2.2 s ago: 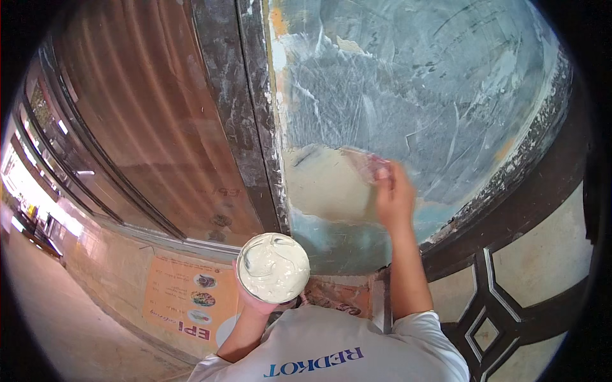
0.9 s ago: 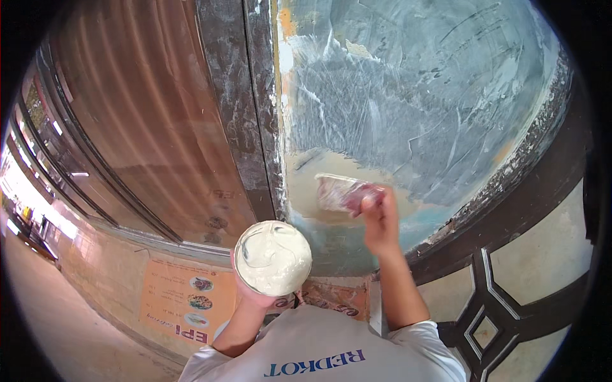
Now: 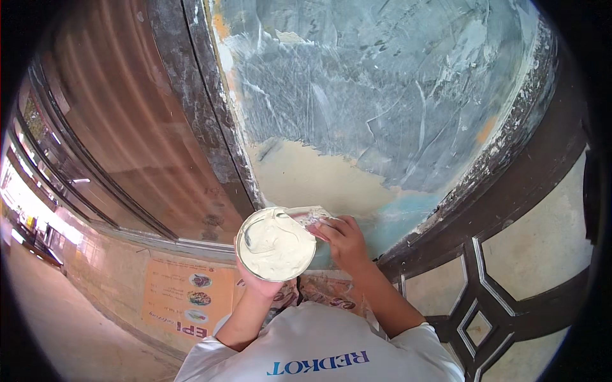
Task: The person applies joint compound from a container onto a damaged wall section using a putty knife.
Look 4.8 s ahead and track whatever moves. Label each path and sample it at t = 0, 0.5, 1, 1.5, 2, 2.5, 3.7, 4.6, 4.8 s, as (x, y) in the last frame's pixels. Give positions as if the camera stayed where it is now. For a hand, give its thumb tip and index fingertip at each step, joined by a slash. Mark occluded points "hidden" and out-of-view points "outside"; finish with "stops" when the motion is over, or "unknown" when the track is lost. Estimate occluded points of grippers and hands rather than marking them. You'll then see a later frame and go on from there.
round container of joint compound: (275, 244) (296, 251) (314, 258) (292, 250) (272, 253) (264, 256) (298, 262) (320, 267) (315, 263)
red putty knife: (310, 217) (364, 208) (360, 219) (362, 229) (302, 218) (270, 207) (344, 229) (366, 227) (373, 229)
left hand: (237, 238)/(264, 218) (258, 247)/(286, 225) (275, 248)/(303, 229) (251, 245)/(280, 222) (228, 237)/(265, 219) (224, 233)/(261, 220) (258, 245)/(293, 232) (280, 249)/(317, 235) (277, 246)/(311, 233)
right hand: (324, 236)/(317, 226) (376, 216)/(375, 206) (374, 209)/(368, 200) (366, 208)/(356, 199) (291, 208)/(287, 192) (257, 193)/(254, 180) (366, 239)/(360, 231) (380, 225)/(381, 220) (381, 224)/(381, 218)

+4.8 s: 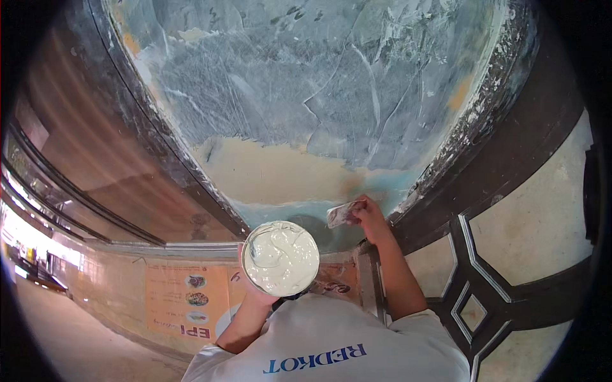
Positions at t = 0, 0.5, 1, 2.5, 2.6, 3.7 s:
round container of joint compound: (280, 259) (270, 252) (263, 255) (280, 265) (277, 265) (264, 263)
red putty knife: (345, 214) (362, 179) (361, 179) (356, 185) (366, 178) (349, 178)
left hand: (240, 245)/(272, 228) (230, 248)/(264, 225) (226, 243)/(252, 226) (257, 277)/(268, 240) (255, 269)/(265, 239) (253, 266)/(250, 237)
right hand: (353, 209)/(353, 201) (364, 177)/(373, 179) (363, 179)/(372, 179) (362, 187)/(372, 187) (367, 182)/(377, 183) (355, 183)/(356, 179)

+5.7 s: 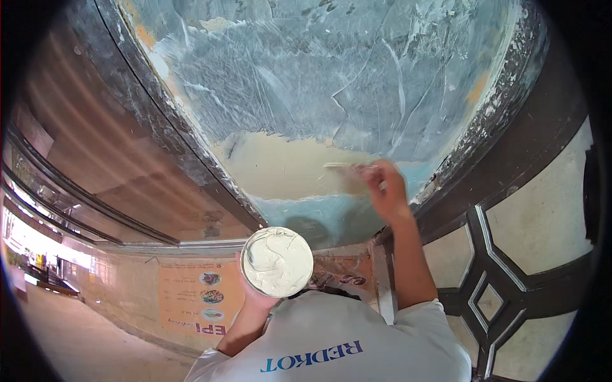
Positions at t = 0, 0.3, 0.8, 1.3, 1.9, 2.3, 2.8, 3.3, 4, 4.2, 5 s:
round container of joint compound: (276, 263) (274, 263) (263, 264) (255, 266) (237, 262) (230, 260) (239, 265) (244, 274) (256, 265) (269, 257) (296, 260)
red putty knife: (350, 171) (351, 174) (309, 186) (298, 189) (278, 196) (287, 184) (284, 184) (274, 174) (294, 223) (298, 230) (308, 214)
left hand: (239, 254)/(265, 235) (239, 253)/(264, 234) (236, 273)/(253, 240) (224, 266)/(244, 241) (204, 263)/(228, 239) (231, 282)/(223, 234) (224, 271)/(232, 240) (206, 274)/(229, 247) (215, 274)/(238, 240) (227, 264)/(250, 234) (251, 258)/(278, 233)
right hand: (365, 174)/(366, 167) (358, 181)/(359, 173) (327, 189)/(326, 183) (311, 196)/(311, 190) (295, 196)/(296, 190) (294, 191)/(296, 185) (302, 183)/(302, 180) (292, 170)/(292, 164) (309, 222)/(307, 213) (320, 241)/(313, 235) (304, 194)/(300, 193)

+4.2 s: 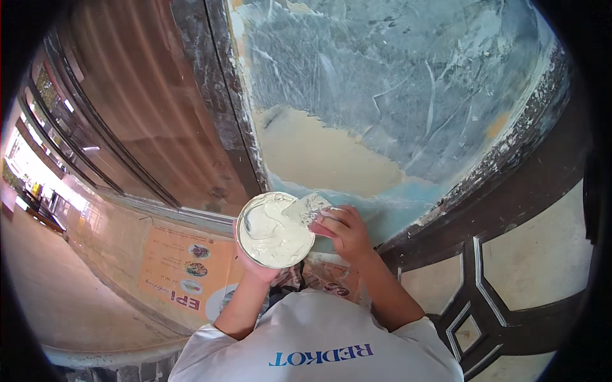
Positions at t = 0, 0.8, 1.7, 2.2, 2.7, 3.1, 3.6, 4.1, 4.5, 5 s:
round container of joint compound: (275, 230) (299, 240) (259, 221) (250, 215) (253, 225) (256, 226) (251, 220) (241, 217) (221, 211) (220, 211)
red putty knife: (309, 211) (322, 200) (332, 206) (294, 200) (260, 176) (248, 176) (306, 194) (306, 160) (313, 134) (319, 137)
left hand: (233, 226)/(263, 203) (257, 227)/(289, 210) (220, 219)/(250, 195) (208, 207)/(239, 186) (215, 204)/(253, 191) (218, 202)/(254, 190) (214, 202)/(251, 190) (204, 204)/(236, 188) (187, 217)/(217, 189) (186, 205)/(219, 186)
right hand: (327, 227)/(322, 219) (323, 180)/(319, 179) (330, 190)/(335, 185) (286, 188)/(296, 173) (246, 170)/(252, 151) (234, 170)/(243, 152) (306, 198)/(312, 182) (310, 164)/(322, 159) (317, 139)/(327, 137) (320, 145)/(327, 139)

